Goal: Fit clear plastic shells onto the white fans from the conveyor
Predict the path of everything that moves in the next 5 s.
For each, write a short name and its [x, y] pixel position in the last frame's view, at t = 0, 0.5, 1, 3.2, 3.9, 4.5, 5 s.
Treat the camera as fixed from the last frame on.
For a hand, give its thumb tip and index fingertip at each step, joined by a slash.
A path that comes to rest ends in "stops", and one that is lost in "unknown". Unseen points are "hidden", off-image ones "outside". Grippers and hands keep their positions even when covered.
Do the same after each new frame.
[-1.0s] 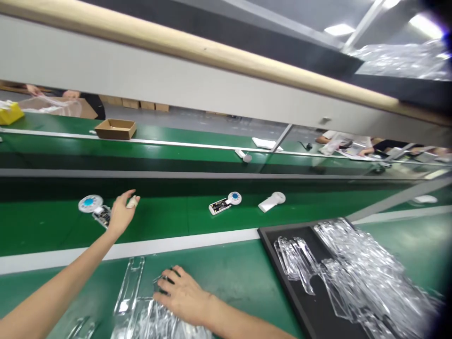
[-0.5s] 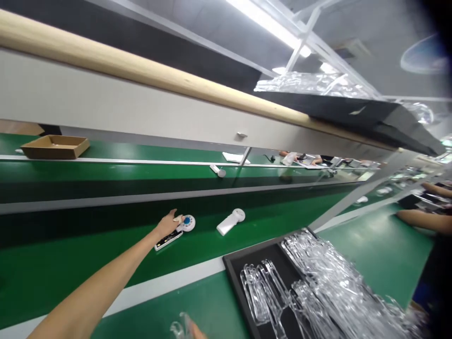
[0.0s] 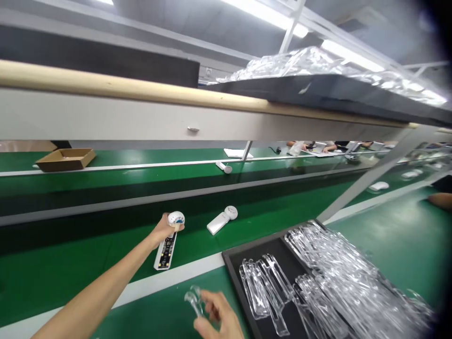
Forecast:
white handheld fan: [170, 240] [123, 295] outside outside stops
white handheld fan: [222, 219] [222, 219] [222, 219] [153, 251] outside outside outside
clear plastic shell: [196, 302] [136, 315] outside outside stops
clear plastic shell: hidden hidden hidden [191, 286] outside outside outside
left hand: [186, 226]/[176, 217] [148, 252]/[151, 241] [111, 314]/[131, 289] [154, 218]/[158, 217] [112, 278]/[133, 257] [97, 314]/[119, 284] outside/[96, 306]
right hand: [198, 312]/[198, 285] [152, 305]/[165, 265] [138, 319]/[143, 282] [193, 289]/[193, 267] [129, 338]/[147, 286] [126, 320]/[135, 282] [145, 280]/[128, 311]

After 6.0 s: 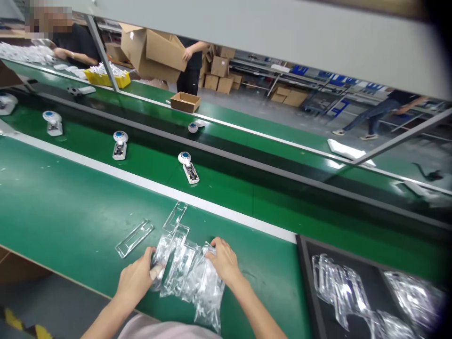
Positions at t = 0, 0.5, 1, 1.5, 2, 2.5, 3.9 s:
clear plastic bags: [207, 285] [216, 301] [238, 306] [259, 293] [299, 301] [354, 334] outside
clear plastic bag with shells: [164, 259] [184, 279] [191, 278] [202, 287] [205, 295] [204, 298] [203, 292]
left hand: [160, 262]/[156, 256] [185, 268]/[181, 269] [183, 263]/[175, 274] [196, 261]/[189, 273] [229, 265]/[226, 264] [251, 242]/[251, 234] [209, 257]/[214, 260]
right hand: [210, 255]/[210, 248] [232, 266]/[225, 262] [246, 269]/[242, 274] [275, 279]/[272, 282] [315, 290]/[322, 302] [370, 310]/[386, 331] [332, 322]/[340, 338]

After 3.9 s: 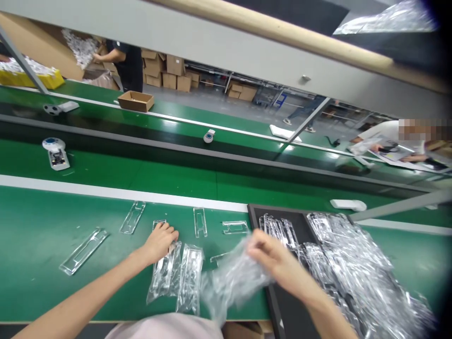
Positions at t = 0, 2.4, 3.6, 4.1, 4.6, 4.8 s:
clear plastic bags: [233, 280] outside hidden hidden hidden hidden
clear plastic shell: [84, 250] [84, 250] [123, 210] [132, 208] [185, 259] [210, 258]
clear plastic shell: [133, 218] [133, 218] [133, 218] [133, 218] [133, 218] [157, 238]
left hand: [170, 242]/[175, 243] outside unknown

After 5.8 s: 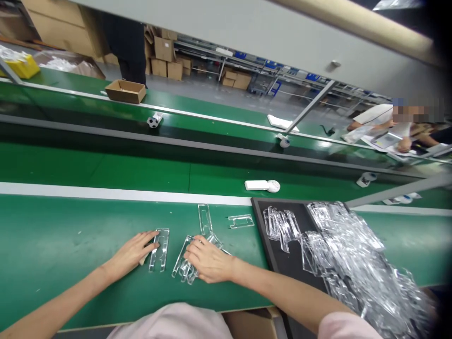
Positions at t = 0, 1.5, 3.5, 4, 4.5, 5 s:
white handheld fan: [262, 186] [262, 186] [262, 186] [197, 180] [200, 183] [217, 208]
clear plastic shell: hidden hidden hidden [279, 260] [256, 237] [216, 222]
clear plastic shell: [160, 250] [226, 228] hidden hidden hidden hidden
bunch of clear plastic shells: [189, 260] [232, 259] [239, 228] [246, 227] stops
left hand: [134, 250]/[157, 247] [200, 218]/[214, 217] [223, 222]/[221, 210] [210, 191]/[208, 178] [211, 173]/[206, 168] [217, 187]/[220, 190]
right hand: [197, 272]/[186, 257] [230, 265]/[232, 253] unknown

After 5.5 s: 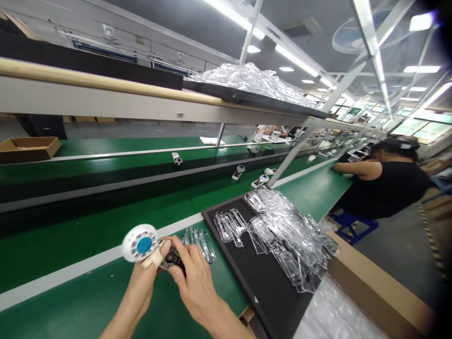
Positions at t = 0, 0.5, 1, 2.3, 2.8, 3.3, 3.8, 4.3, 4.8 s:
white handheld fan: [152, 250] [159, 282] outside outside outside outside outside outside hidden
white handheld fan: [239, 172] [239, 172] [239, 172] [222, 173] [212, 171] [153, 223] [127, 243] [135, 248] [164, 240]
clear plastic shell: [173, 258] [181, 278] outside outside outside outside outside outside hidden
clear plastic shell: hidden hidden [210, 232] [221, 173] [210, 172] [164, 228] [139, 253] [152, 258] [183, 236]
left hand: [170, 245]/[169, 240] [179, 268]/[172, 261] [110, 216]/[96, 221] unknown
right hand: [178, 259]/[178, 236] [197, 242]/[187, 264] [201, 247]/[203, 243] [217, 177]/[220, 179] [205, 179]/[208, 179] [173, 252]/[168, 237] [145, 259]/[148, 234] [157, 267]/[156, 240] [198, 225]/[187, 244]

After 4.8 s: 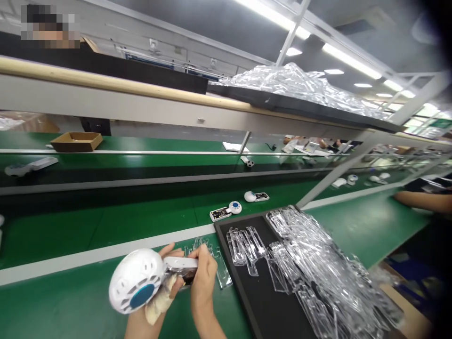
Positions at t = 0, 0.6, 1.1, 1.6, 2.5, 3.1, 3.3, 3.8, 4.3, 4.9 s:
white handheld fan: [154, 277] [132, 218] [77, 223] [77, 223] [77, 223] [77, 223] [77, 223] hidden hidden hidden
white handheld fan: [226, 211] [226, 211] [226, 211] [213, 202] [197, 243] [177, 292] [178, 257] [151, 199] stops
white handheld fan: [256, 196] [256, 196] [256, 196] [256, 196] [256, 196] [256, 196] [256, 196] [256, 196] [215, 195] [208, 238]
clear plastic shell: [181, 270] [147, 226] [134, 215] [134, 215] [134, 215] hidden hidden hidden hidden hidden
clear plastic shell: [222, 270] [220, 260] [228, 256] [233, 251] [197, 254] [191, 296] [186, 273] [142, 211] stops
clear plastic shell: hidden hidden hidden hidden hidden [217, 264] [217, 264] [214, 258] [229, 243] [197, 249]
left hand: [172, 267]/[169, 247] [134, 216]/[128, 219] [203, 200]/[197, 194] [212, 207]/[203, 196] [189, 227]/[187, 219] [189, 280]/[183, 269] [178, 248]/[175, 244] [167, 199]/[157, 195] [200, 201]/[189, 193] [193, 214]/[186, 216]
right hand: [206, 244]/[192, 263] [220, 267]/[217, 263] [233, 266]/[229, 273] [233, 261]/[229, 251] [195, 263]/[202, 235] [210, 265]/[195, 282] [208, 256]/[198, 272] [218, 268]/[214, 264] [229, 249]/[230, 237] [197, 255]/[202, 232]

